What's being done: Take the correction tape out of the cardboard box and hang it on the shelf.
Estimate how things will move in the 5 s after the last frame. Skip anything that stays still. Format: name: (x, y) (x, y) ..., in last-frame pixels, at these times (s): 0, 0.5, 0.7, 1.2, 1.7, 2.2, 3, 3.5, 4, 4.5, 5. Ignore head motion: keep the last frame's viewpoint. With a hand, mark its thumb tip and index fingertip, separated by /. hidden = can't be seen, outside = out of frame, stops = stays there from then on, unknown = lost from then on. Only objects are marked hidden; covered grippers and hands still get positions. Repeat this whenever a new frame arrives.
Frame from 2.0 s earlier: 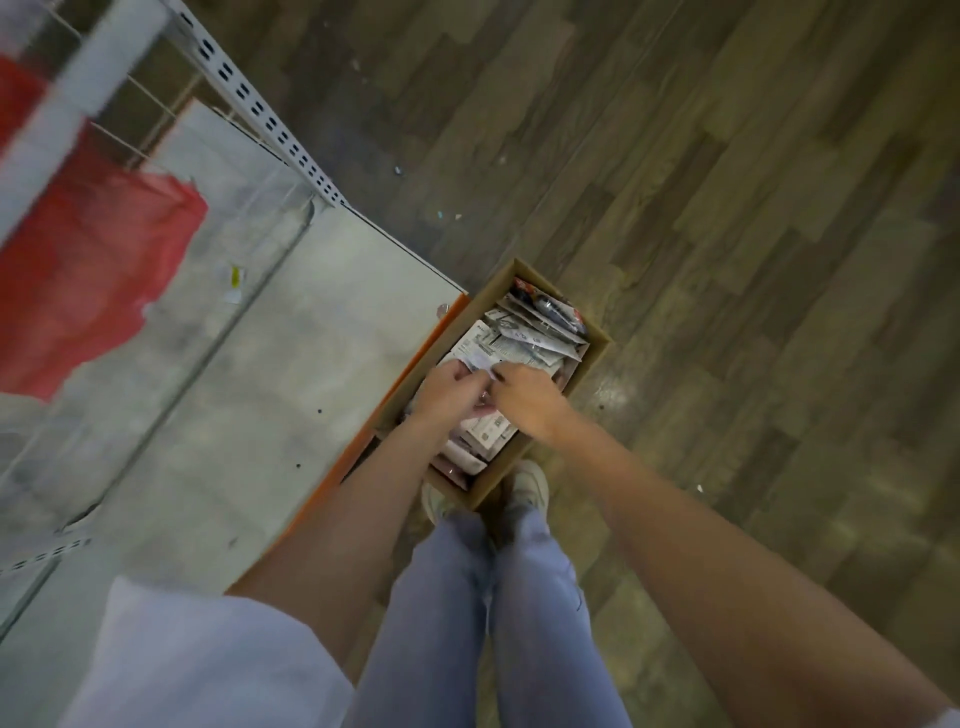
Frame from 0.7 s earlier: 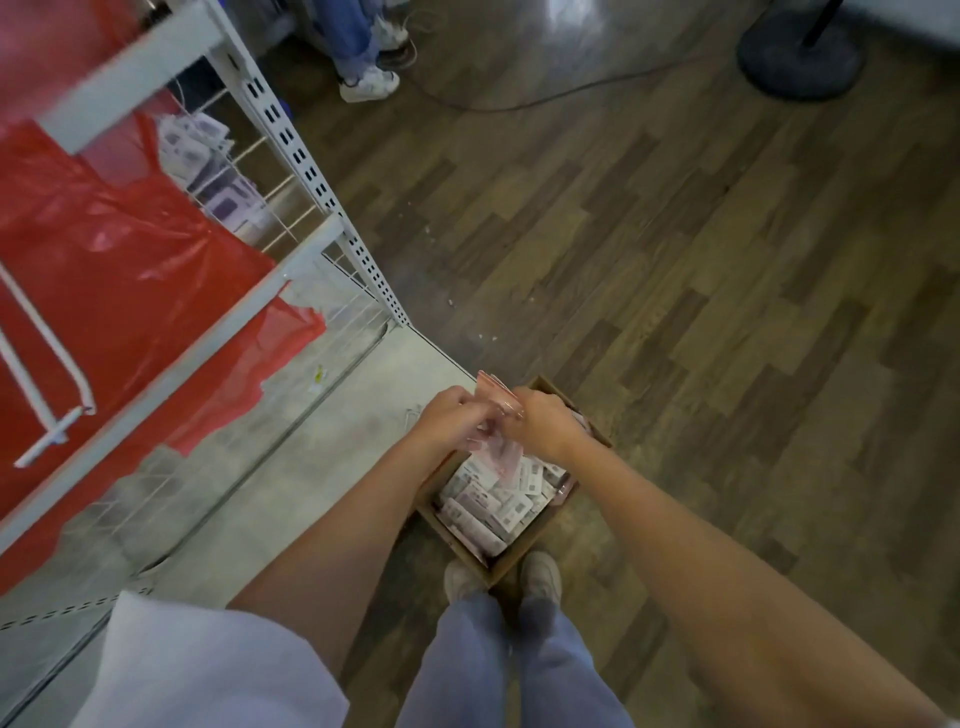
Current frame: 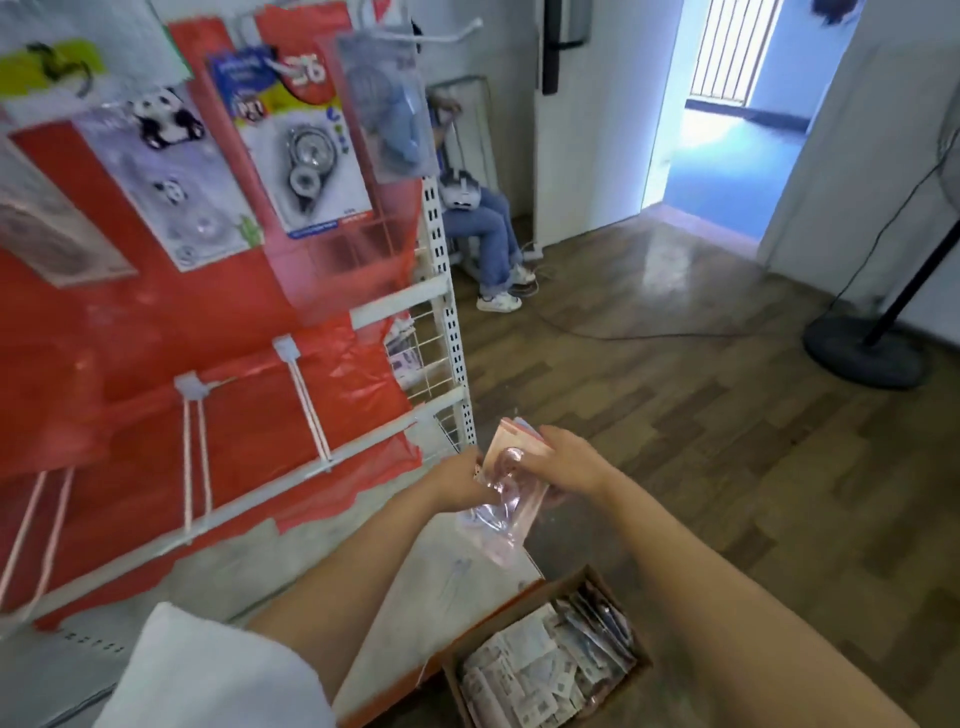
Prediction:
peach correction tape pack: (507, 488) (481, 491) (482, 482) (376, 454) (73, 536) (52, 553) (58, 657) (108, 511) (177, 542) (164, 636) (56, 538)
blue correction tape pack: (526, 429) (508, 403) (522, 461) (456, 447) (270, 473) (263, 482) (258, 523) (331, 456) (327, 468) (225, 479) (88, 500)
left hand: (504, 498)/(489, 472) (494, 500)/(479, 457) (498, 490)/(481, 462) (406, 428)/(404, 427) (169, 501)/(159, 475) (123, 526)/(135, 494) (176, 550)/(175, 539) (231, 507)/(235, 466) (224, 485)/(231, 480) (226, 510)/(250, 462) (100, 508)/(114, 490)
right hand: (511, 456)/(527, 455) (495, 429)/(509, 425) (506, 423)/(527, 409) (442, 388)/(440, 389) (260, 476)/(265, 444) (252, 475)/(258, 460) (246, 500)/(252, 503) (341, 433)/(329, 445) (325, 442)/(318, 445) (200, 449)/(222, 453) (93, 531)/(191, 430)

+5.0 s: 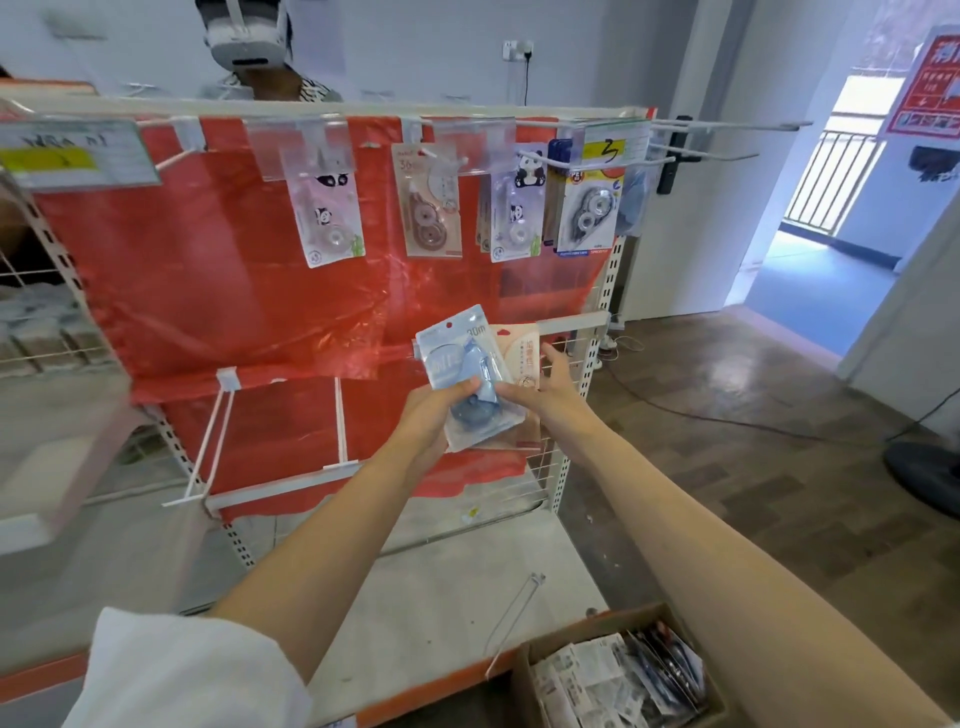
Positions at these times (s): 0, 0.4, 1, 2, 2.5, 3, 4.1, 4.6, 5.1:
peach correction tape pack: (518, 375) (467, 373) (462, 251) (450, 217) (437, 212) (429, 207) stops
blue correction tape pack: (470, 377) (406, 377) (381, 345) (391, 330) (373, 320) (455, 313) (662, 251) (745, 215) (716, 221)
left hand: (482, 382)/(478, 377) (424, 377)/(420, 370) (398, 368)/(379, 341) (413, 343)/(389, 328) (396, 331)/(377, 317) (477, 325)/(455, 314) (625, 331)/(627, 332) (682, 302)/(681, 305) (687, 300)/(684, 299)
right hand: (489, 390)/(523, 353) (455, 392)/(471, 350) (456, 274)/(481, 233) (457, 264)/(475, 250) (453, 239)/(466, 223) (509, 313)/(493, 319) (656, 271)/(676, 258) (743, 237)/(768, 227) (718, 240)/(725, 236)

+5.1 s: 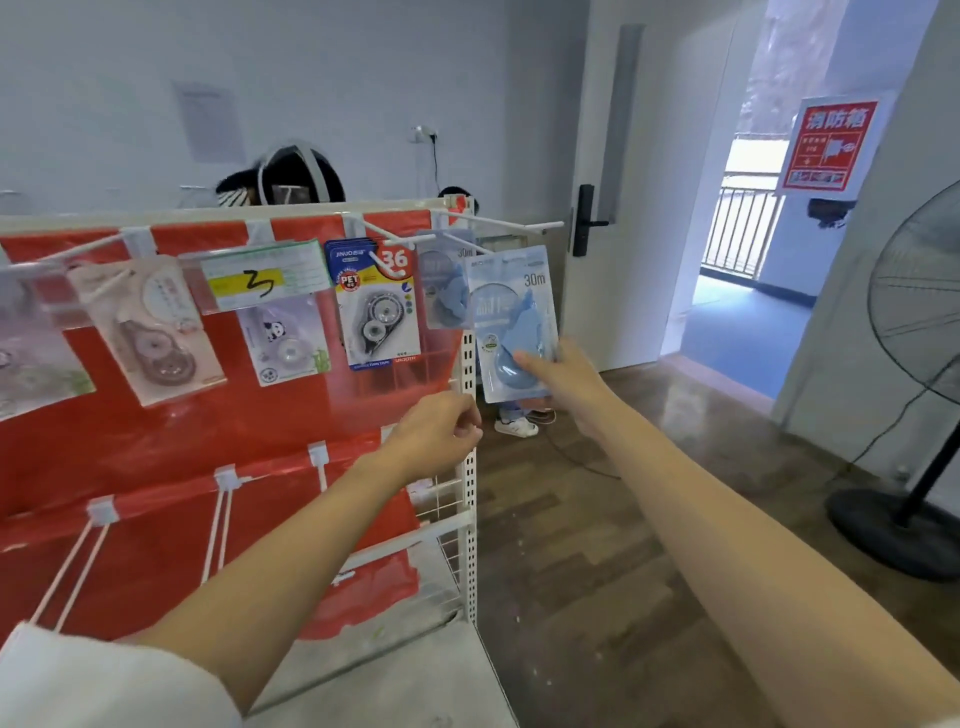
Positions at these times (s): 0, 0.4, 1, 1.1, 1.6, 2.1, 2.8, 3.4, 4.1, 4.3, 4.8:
blue correction tape pack: (513, 324) (461, 298) (453, 287) stops
left hand: (478, 425)/(478, 423) (394, 419)/(393, 417) (436, 426)/(434, 425) (457, 434)/(456, 433) (551, 577)/(547, 568) outside outside outside outside outside outside
right hand: (507, 351)/(529, 340) (453, 322)/(464, 324) (471, 351)/(488, 353) (487, 373)/(502, 366) (577, 538)/(593, 524) outside outside outside outside outside outside

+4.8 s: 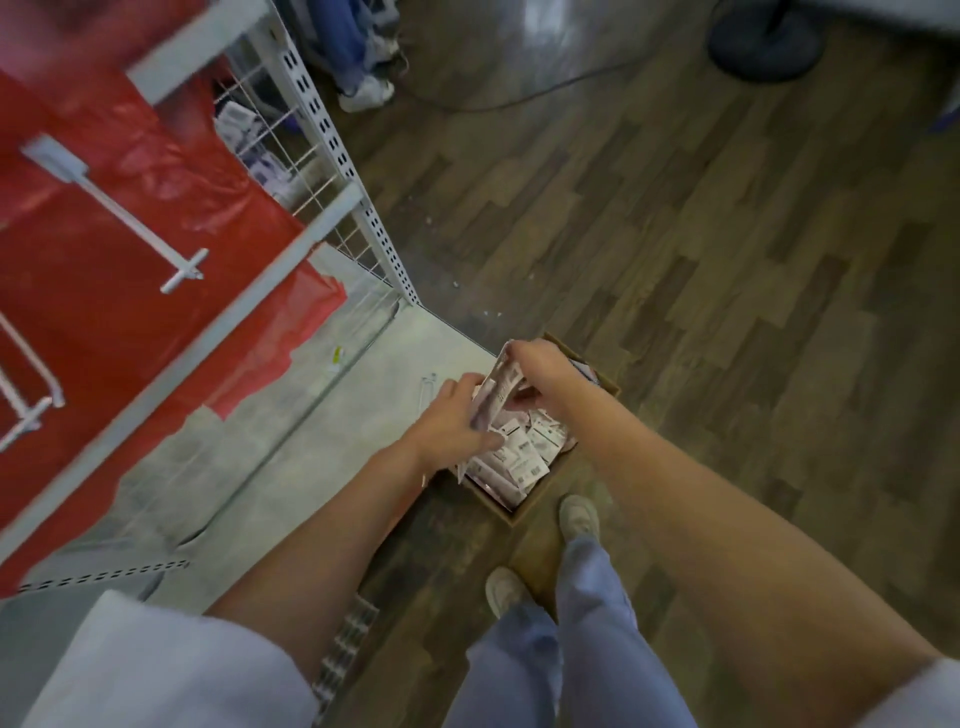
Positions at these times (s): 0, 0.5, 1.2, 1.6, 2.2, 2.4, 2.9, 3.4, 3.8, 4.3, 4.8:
pink panda correction tape pack: (499, 386) (451, 309) (473, 3) (344, 181) outside outside outside outside outside outside hidden
peach correction tape pack: (486, 398) (373, 317) (315, 161) (191, 155) outside (152, 76) (104, 82) outside outside hidden hidden
left hand: (503, 433)/(489, 382) (423, 323)/(411, 287) (302, 123)/(306, 102) (101, 9)/(207, 84) outside (123, 15)/outside (137, 52)/(95, 25) outside outside outside unknown
right hand: (507, 352)/(502, 362) (474, 300)/(480, 289) outside (299, 169)/(287, 74) outside/(175, 6) outside outside/(136, 28) outside outside unknown

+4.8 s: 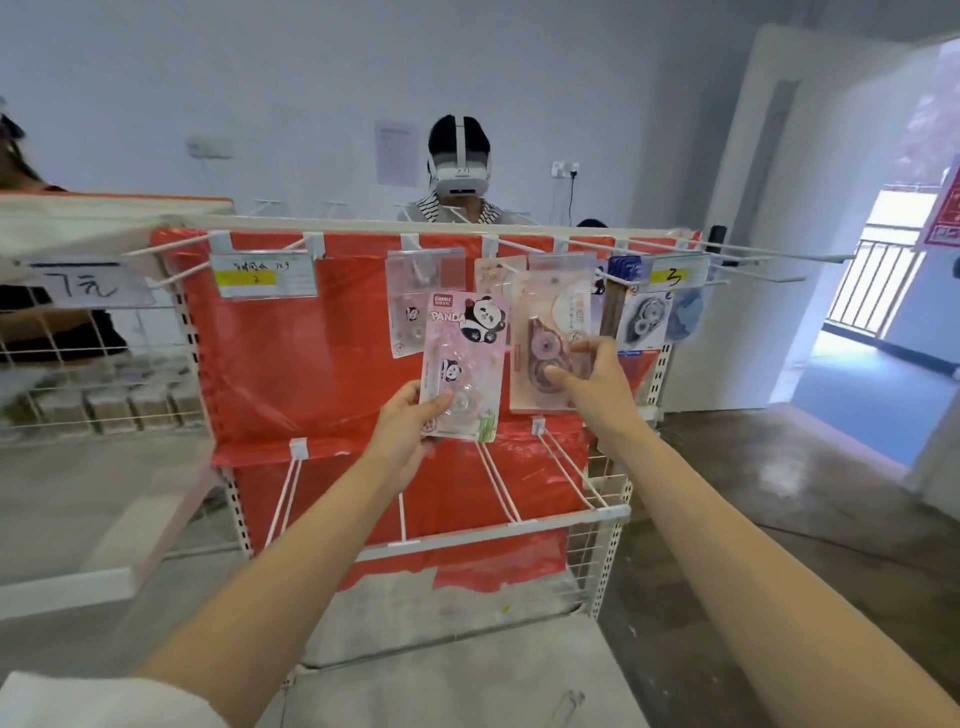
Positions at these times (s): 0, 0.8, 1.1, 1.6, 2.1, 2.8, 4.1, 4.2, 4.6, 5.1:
pink panda correction tape pack: (463, 366) (424, 338) (421, 336) (424, 335) (425, 330) (416, 312) stops
peach correction tape pack: (550, 339) (522, 337) (523, 336) (523, 332) (529, 330) (504, 312) stops
left hand: (454, 395)/(450, 388) (417, 369)/(410, 370) (413, 369)/(407, 370) (418, 367)/(411, 366) (430, 366)/(425, 371) (424, 336)/(411, 352) (502, 458)/(489, 459) (534, 475)/(519, 472) (672, 556)/(657, 553) (752, 703)/(731, 692)
right hand: (546, 365)/(570, 346) (518, 354)/(541, 340) (517, 361)/(540, 342) (516, 357)/(539, 339) (525, 365)/(559, 335) (509, 343)/(518, 351) (555, 466)/(553, 452) (586, 481)/(585, 469) (721, 567)/(720, 550) outside

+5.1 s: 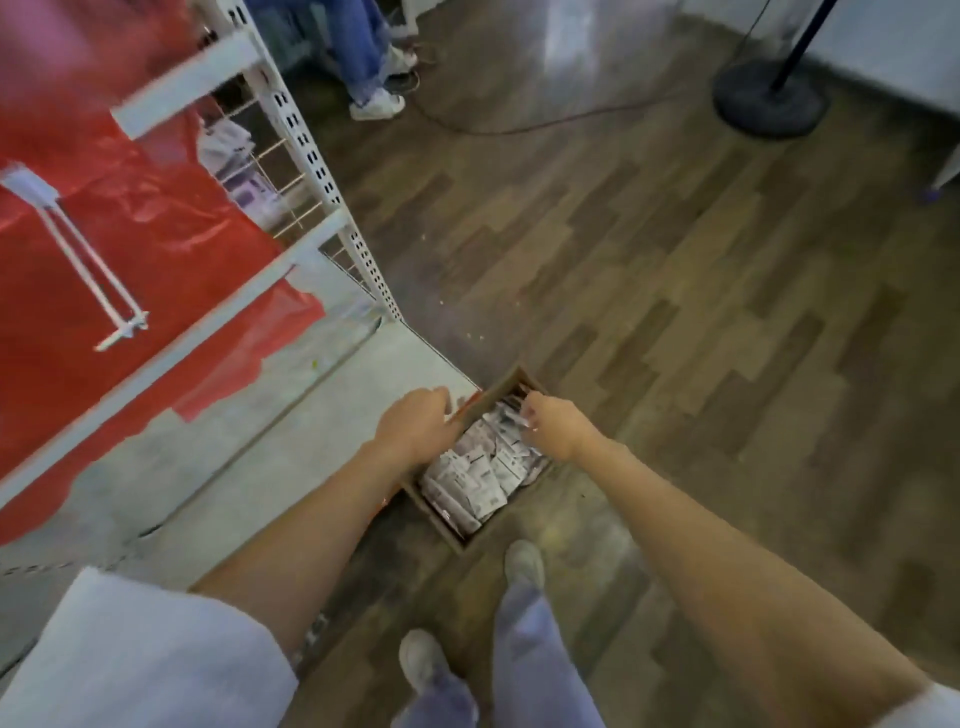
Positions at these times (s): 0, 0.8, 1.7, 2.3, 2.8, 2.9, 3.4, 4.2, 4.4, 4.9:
peach correction tape pack: hidden hidden (470, 424) (442, 322) (382, 286) (348, 279) outside outside hidden hidden
peach correction tape pack: hidden hidden (500, 417) (494, 331) (437, 264) (396, 249) outside outside outside hidden
left hand: (460, 414)/(445, 409) (461, 467)/(455, 452) (469, 404)/(466, 394) (445, 290)/(441, 288) (374, 246)/(398, 236) (348, 227)/(342, 223) outside/(3, 271) outside outside unknown
right hand: (524, 426)/(526, 411) (503, 473)/(506, 468) (513, 426)/(526, 392) (481, 332)/(501, 323) (419, 278)/(416, 258) (364, 262)/(378, 241) (39, 300)/outside outside outside unknown

